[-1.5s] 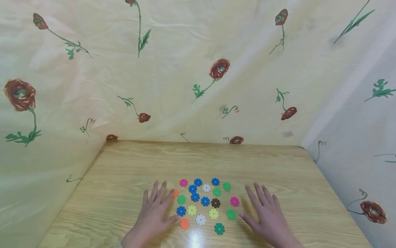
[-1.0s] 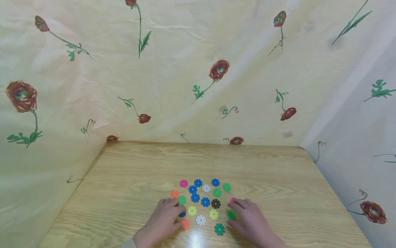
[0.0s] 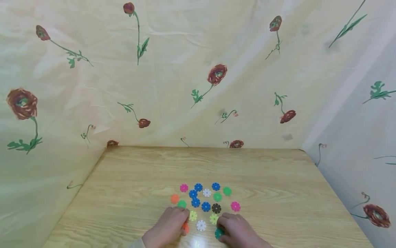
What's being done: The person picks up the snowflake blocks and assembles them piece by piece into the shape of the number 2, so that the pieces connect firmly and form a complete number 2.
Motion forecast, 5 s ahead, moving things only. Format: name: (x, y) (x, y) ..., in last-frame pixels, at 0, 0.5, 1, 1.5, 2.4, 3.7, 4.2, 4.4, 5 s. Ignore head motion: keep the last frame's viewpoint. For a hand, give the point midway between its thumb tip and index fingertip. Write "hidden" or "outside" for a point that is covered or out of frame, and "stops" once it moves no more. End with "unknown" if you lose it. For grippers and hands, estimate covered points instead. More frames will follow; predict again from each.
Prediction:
orange snowflake block: (186, 229) (188, 224) (192, 208) (198, 208) (201, 209) (192, 213) (188, 210) stops
dark green snowflake block: (220, 234) (221, 233) (219, 217) (212, 211) (209, 211) (201, 211) (196, 209) stops
left hand: (192, 228) (196, 225) (201, 212) (206, 211) (208, 212) (211, 212) (206, 210) stops
right hand: (223, 235) (223, 235) (221, 220) (217, 209) (213, 207) (223, 207) (236, 220) (237, 222) (233, 223)

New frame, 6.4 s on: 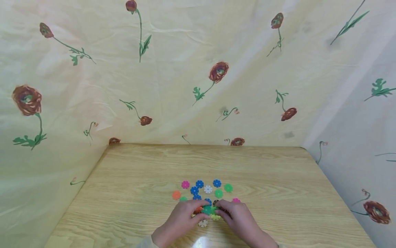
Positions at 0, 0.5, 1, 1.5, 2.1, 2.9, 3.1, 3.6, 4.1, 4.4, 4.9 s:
dark green snowflake block: (207, 210) (208, 212) (207, 214) (201, 207) (201, 205) (200, 203) (201, 202) hidden hidden hidden hidden
light green snowflake block: (214, 210) (213, 212) (212, 212) (208, 204) (208, 202) (207, 200) (207, 200) (209, 201) (209, 204) stops
pink snowflake block: (236, 201) (236, 201) (236, 201) (236, 201) (236, 203) (227, 202) (221, 201) (218, 203) stops
left hand: (217, 210) (218, 212) (220, 214) (214, 208) (213, 206) (213, 201) (213, 201) (215, 201) (216, 203) stops
right hand: (220, 211) (219, 211) (218, 211) (231, 202) (242, 205) (231, 205) (226, 204) (223, 206) stops

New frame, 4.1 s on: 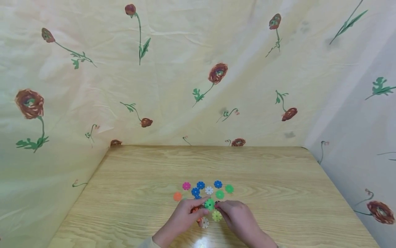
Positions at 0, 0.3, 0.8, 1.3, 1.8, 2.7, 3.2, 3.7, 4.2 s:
orange snowflake block: (196, 214) (197, 215) (196, 216) (197, 223) (194, 221) (192, 219) (193, 220) (195, 221) (196, 224)
light green snowflake block: (210, 205) (210, 206) (208, 206) (202, 205) (197, 203) (194, 200) (196, 201) (198, 204) (200, 206)
pink snowflake block: (217, 204) (217, 204) (216, 204) (211, 206) (206, 204) (202, 200) (205, 202) (207, 205) (210, 207)

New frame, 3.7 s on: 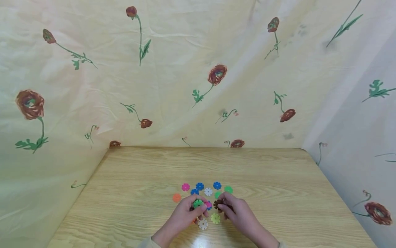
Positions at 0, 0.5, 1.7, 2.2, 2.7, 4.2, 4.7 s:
orange snowflake block: (195, 221) (196, 224) (193, 228) (188, 225) (188, 226) (190, 228) (191, 230)
pink snowflake block: (207, 205) (210, 207) (207, 208) (200, 203) (199, 204) hidden hidden
brown snowflake block: (218, 205) (217, 208) (213, 206) (205, 201) stops
yellow snowflake block: (215, 218) (215, 218) (215, 218) (215, 218) (216, 217) (214, 203) (211, 205)
right hand: (224, 205) (221, 208) (217, 204) (220, 211) (221, 217) (221, 206) (219, 207)

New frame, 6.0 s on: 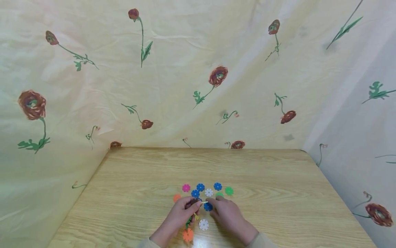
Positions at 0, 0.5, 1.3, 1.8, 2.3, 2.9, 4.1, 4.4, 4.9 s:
yellow snowflake block: (204, 203) (205, 202) (204, 203) (206, 205) (207, 207) (207, 211) (205, 208) (198, 202) (194, 200)
blue snowflake block: (209, 207) (212, 213) (217, 207) (215, 206) (213, 209) (214, 212) (212, 209) (205, 201) (201, 199)
left hand: (207, 204) (208, 205) (208, 203) (211, 206) (211, 208) (212, 212) (215, 208) (208, 202) (205, 200)
right hand: (215, 207) (218, 214) (222, 209) (220, 206) (218, 206) (216, 210) (217, 203) (219, 204) (210, 223)

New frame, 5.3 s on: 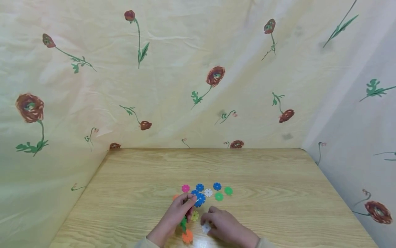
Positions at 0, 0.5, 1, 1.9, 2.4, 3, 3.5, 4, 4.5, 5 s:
orange snowflake block: (187, 237) (189, 237) (189, 239) (189, 242) (196, 244) (200, 247) outside (201, 245) (197, 245) (196, 245)
dark green snowflake block: (184, 228) (186, 229) (187, 230) (187, 234) (193, 237) (196, 242) (195, 244) (194, 241) (191, 240) (190, 239)
light green snowflake block: (183, 223) (184, 223) (185, 224) (186, 226) (190, 229) (192, 235) (192, 236) (189, 234) (186, 233) (186, 232)
pink snowflake block: hidden hidden hidden (189, 216) (194, 220) (195, 226) (192, 226) (189, 223) stops
brown snowflake block: (186, 201) (187, 201) (189, 203) (192, 208) hidden hidden hidden hidden hidden hidden
yellow snowflake block: (192, 198) (192, 199) (195, 201) (199, 207) (203, 206) hidden hidden hidden hidden hidden
blue snowflake block: (200, 198) (200, 198) (203, 200) (207, 205) (208, 203) (208, 206) (206, 206) (199, 202) stops
white snowflake block: (206, 228) (212, 225) (217, 209) (219, 205) (216, 204) (213, 207) (211, 206) (206, 202) stops
light green snowflake block: (219, 197) (219, 197) (219, 197) (219, 197) (219, 197) (219, 197) (219, 197) (219, 197) (220, 199) (225, 208)
left hand: (203, 199) (204, 199) (206, 201) (204, 198) (209, 206) (211, 210) (212, 208) (208, 205) stops
right hand: (210, 230) (216, 228) (221, 210) (224, 209) (222, 208) (221, 208) (218, 208) (221, 202) (225, 201) (229, 211)

